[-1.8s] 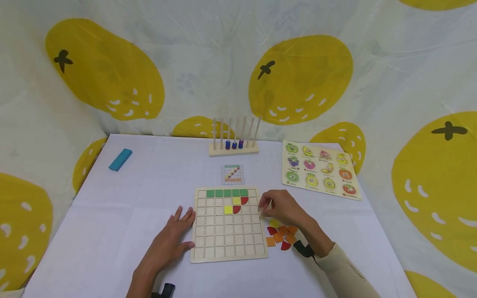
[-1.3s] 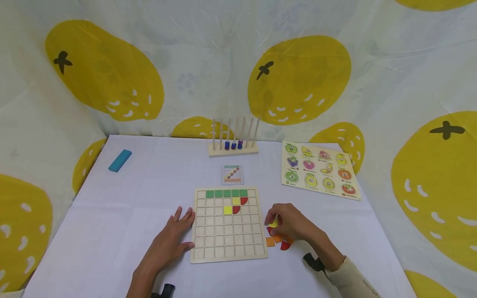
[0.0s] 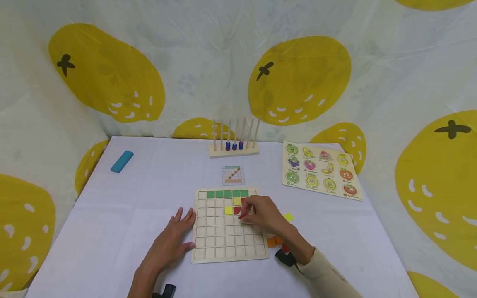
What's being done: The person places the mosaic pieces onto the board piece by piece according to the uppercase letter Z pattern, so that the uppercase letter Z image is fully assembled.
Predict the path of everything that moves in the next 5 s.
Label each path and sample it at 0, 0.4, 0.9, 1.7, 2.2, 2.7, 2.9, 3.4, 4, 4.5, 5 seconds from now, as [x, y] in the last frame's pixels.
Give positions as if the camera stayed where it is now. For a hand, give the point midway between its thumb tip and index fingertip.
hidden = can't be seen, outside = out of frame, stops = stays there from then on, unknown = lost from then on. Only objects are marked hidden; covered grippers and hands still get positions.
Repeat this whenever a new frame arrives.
red quarter-circle tile: [241, 216] [230, 218] stops
yellow square tile: [275, 223] [275, 223] [275, 223] [275, 223] [275, 223] [275, 223] [275, 224] [273, 222] [255, 215] [226, 214] [219, 219]
right hand: [246, 219] [237, 219] [235, 219] [231, 220] [248, 212] [276, 212] [278, 220] [276, 225] [260, 214] [231, 214] [222, 217]

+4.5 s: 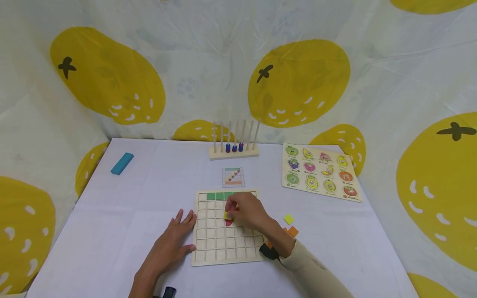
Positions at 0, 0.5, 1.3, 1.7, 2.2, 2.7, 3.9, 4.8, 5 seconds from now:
red quarter-circle tile: [286, 249] [286, 249] [286, 249] [286, 249] [286, 249] [286, 248] [261, 240] [221, 230] [219, 232]
right hand: [232, 215] [223, 219] [244, 217] [277, 218] [296, 228] [291, 250] [266, 241] [225, 233] [223, 233]

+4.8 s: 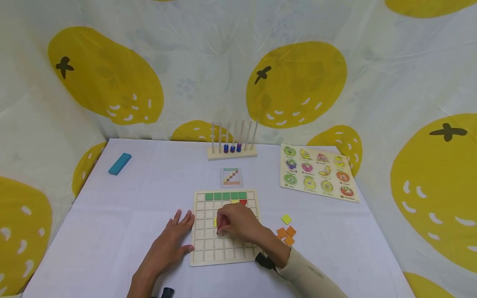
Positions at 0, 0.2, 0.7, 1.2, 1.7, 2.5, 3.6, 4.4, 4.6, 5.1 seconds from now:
yellow square tile: [286, 219] [286, 219] [286, 219] [286, 219] [285, 219] [284, 218] [232, 220] [209, 230] stops
right hand: [224, 233] [221, 233] [220, 233] [237, 218] [275, 213] [287, 221] [236, 222] [212, 229] [211, 232] [218, 230]

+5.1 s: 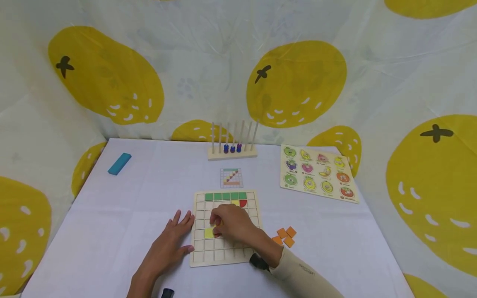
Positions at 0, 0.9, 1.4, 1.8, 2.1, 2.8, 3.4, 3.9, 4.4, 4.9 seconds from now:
orange square tile: [269, 245] [269, 245] [270, 243] [271, 240] [270, 240] [269, 233] [249, 229] [223, 238] [211, 242] [208, 244]
right hand: [217, 230] [267, 227] [273, 247] [276, 244] [275, 242] [274, 233] [255, 230] [228, 239] [214, 241] [212, 244]

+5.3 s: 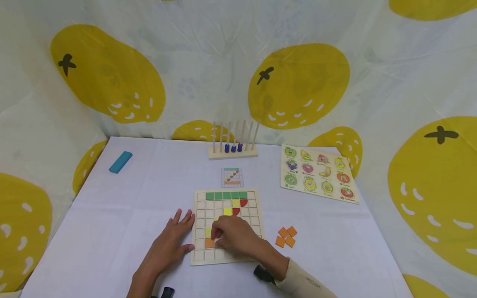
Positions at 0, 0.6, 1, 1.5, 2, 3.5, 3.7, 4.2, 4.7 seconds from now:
orange square tile: [280, 242] [280, 242] [280, 242] [278, 241] [274, 239] [220, 241] stops
right hand: [218, 244] [258, 235] [281, 239] [282, 244] [279, 240] [224, 240] [223, 242] [233, 236] [266, 226]

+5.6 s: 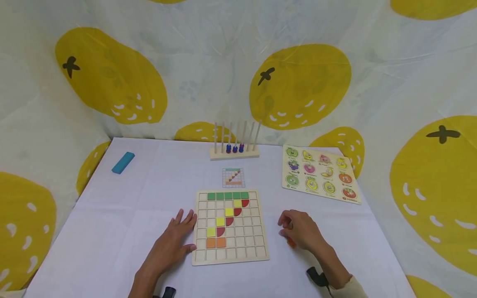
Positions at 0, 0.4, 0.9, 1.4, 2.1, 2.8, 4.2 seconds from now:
orange square tile: hidden [288, 233] [287, 235] [257, 234] [231, 238] [230, 242] [230, 242]
right hand: [285, 231] [291, 235] [291, 235] [262, 235] [234, 239] [234, 243] [293, 246]

